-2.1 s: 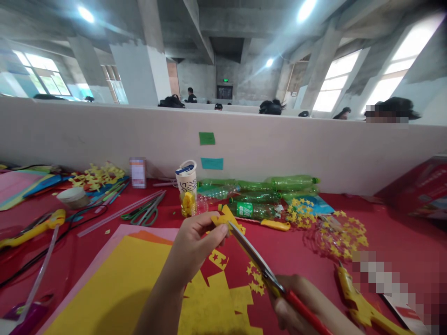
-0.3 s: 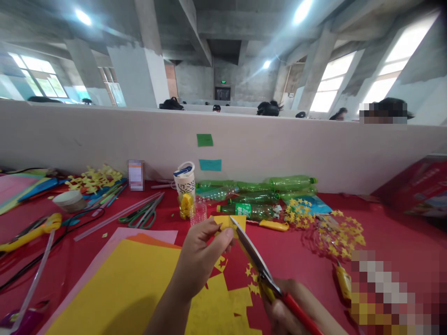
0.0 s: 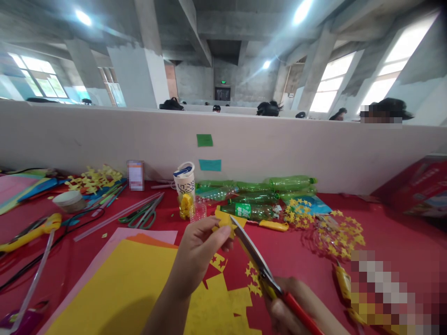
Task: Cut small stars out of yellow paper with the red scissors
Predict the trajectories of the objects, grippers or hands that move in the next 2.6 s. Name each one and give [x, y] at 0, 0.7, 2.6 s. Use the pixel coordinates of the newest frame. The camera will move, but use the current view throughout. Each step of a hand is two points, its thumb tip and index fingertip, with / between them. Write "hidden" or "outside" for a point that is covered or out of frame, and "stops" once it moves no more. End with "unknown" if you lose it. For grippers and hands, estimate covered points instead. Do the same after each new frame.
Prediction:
small yellow paper piece with star cutouts: [228, 220] [224, 216] [212, 220]
left hand: [227, 226]/[231, 244] [222, 218]/[223, 234] [211, 228]/[215, 244]

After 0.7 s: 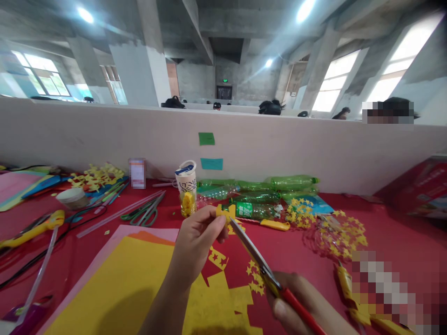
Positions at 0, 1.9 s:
small yellow paper piece with star cutouts: [226, 214] [215, 218]
left hand: [224, 216]/[225, 232] [214, 226]/[218, 242]

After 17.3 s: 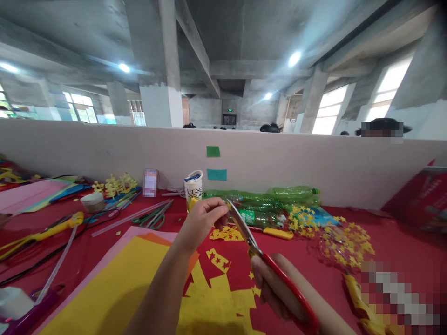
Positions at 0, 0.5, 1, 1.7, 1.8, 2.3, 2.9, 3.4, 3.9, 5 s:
red-handled scissors: [256, 249] [284, 247] [298, 261] [299, 259] [298, 262] [298, 261] [298, 262] [295, 263] [290, 269] [310, 257]
small yellow paper piece with star cutouts: hidden outside outside outside outside [221, 261] hidden hidden hidden hidden
long yellow paper strip: [213, 321] [213, 321] [213, 321] [213, 321] [213, 321] [213, 321] outside outside [234, 296] [284, 284]
left hand: [228, 206]/[227, 221] [249, 247]/[244, 256] [264, 273]/[252, 279] outside outside [224, 262]/[221, 259] outside outside [259, 291]/[257, 276] unknown
right hand: [249, 252]/[262, 281] [271, 247]/[280, 267] [286, 258]/[291, 279] [288, 260]/[292, 278] [286, 261]/[291, 278] [287, 259]/[291, 280] [288, 260]/[291, 281] [284, 263]/[289, 283] [276, 277]/[288, 293] [295, 260]/[297, 271]

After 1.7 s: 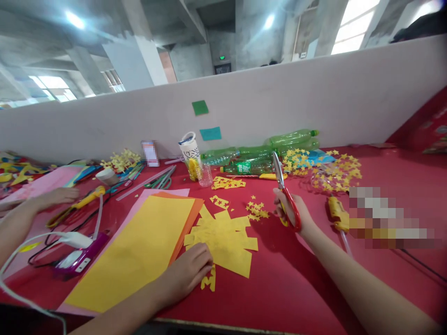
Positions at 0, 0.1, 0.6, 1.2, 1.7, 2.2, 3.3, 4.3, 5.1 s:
red-handled scissors: [284, 189] [283, 191] [283, 191] [282, 191] [280, 192] [274, 196] [293, 184] [274, 196] [263, 216]
small yellow paper piece with star cutouts: [209, 278] [210, 278] [222, 203] hidden hidden hidden hidden hidden hidden
long yellow paper strip: [230, 259] [230, 259] [230, 259] [228, 258] [229, 253] [232, 222] [272, 209] [241, 228] [219, 214]
left hand: [210, 267]/[211, 273] [211, 263]/[211, 269] [225, 203]/[222, 201] [222, 259]/[225, 242] [223, 262]/[229, 245] [247, 213]/[248, 205] unknown
right hand: [274, 191]/[277, 203] [272, 192]/[277, 203] [273, 190]/[276, 204] [274, 191]/[276, 205] [270, 193]/[274, 206] [261, 203]/[272, 212] [279, 189]/[281, 197] [260, 205]/[268, 220] [256, 227]/[273, 228]

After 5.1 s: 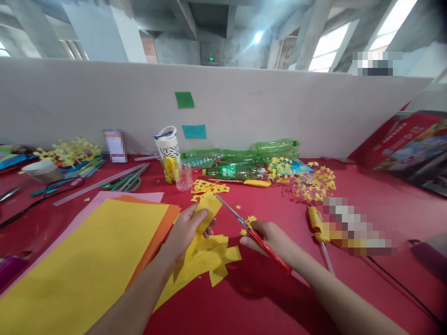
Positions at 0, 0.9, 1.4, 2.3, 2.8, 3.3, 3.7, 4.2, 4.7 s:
red-handled scissors: [249, 229] [246, 234] [249, 232] [248, 235] [249, 220] [248, 226] [247, 233] [241, 236] [240, 240]
long yellow paper strip: [198, 226] [192, 226] [196, 225] [199, 225] [216, 218] [209, 201] [188, 205] [170, 214] [166, 223]
left hand: [210, 209]/[211, 215] [204, 206]/[205, 209] [205, 205]/[208, 212] [209, 212]/[209, 223] [195, 201]/[194, 198] [218, 215]/[226, 219] [201, 205]/[202, 205] [207, 211]/[212, 220] [207, 213]/[210, 224]
right hand: [241, 243]/[260, 243] [239, 251]/[258, 250] [241, 246]/[260, 248] [241, 249]/[259, 257] [249, 225]/[251, 251] [248, 230]/[251, 256] [241, 239]/[248, 260] [237, 244]/[245, 263] [235, 246]/[245, 266]

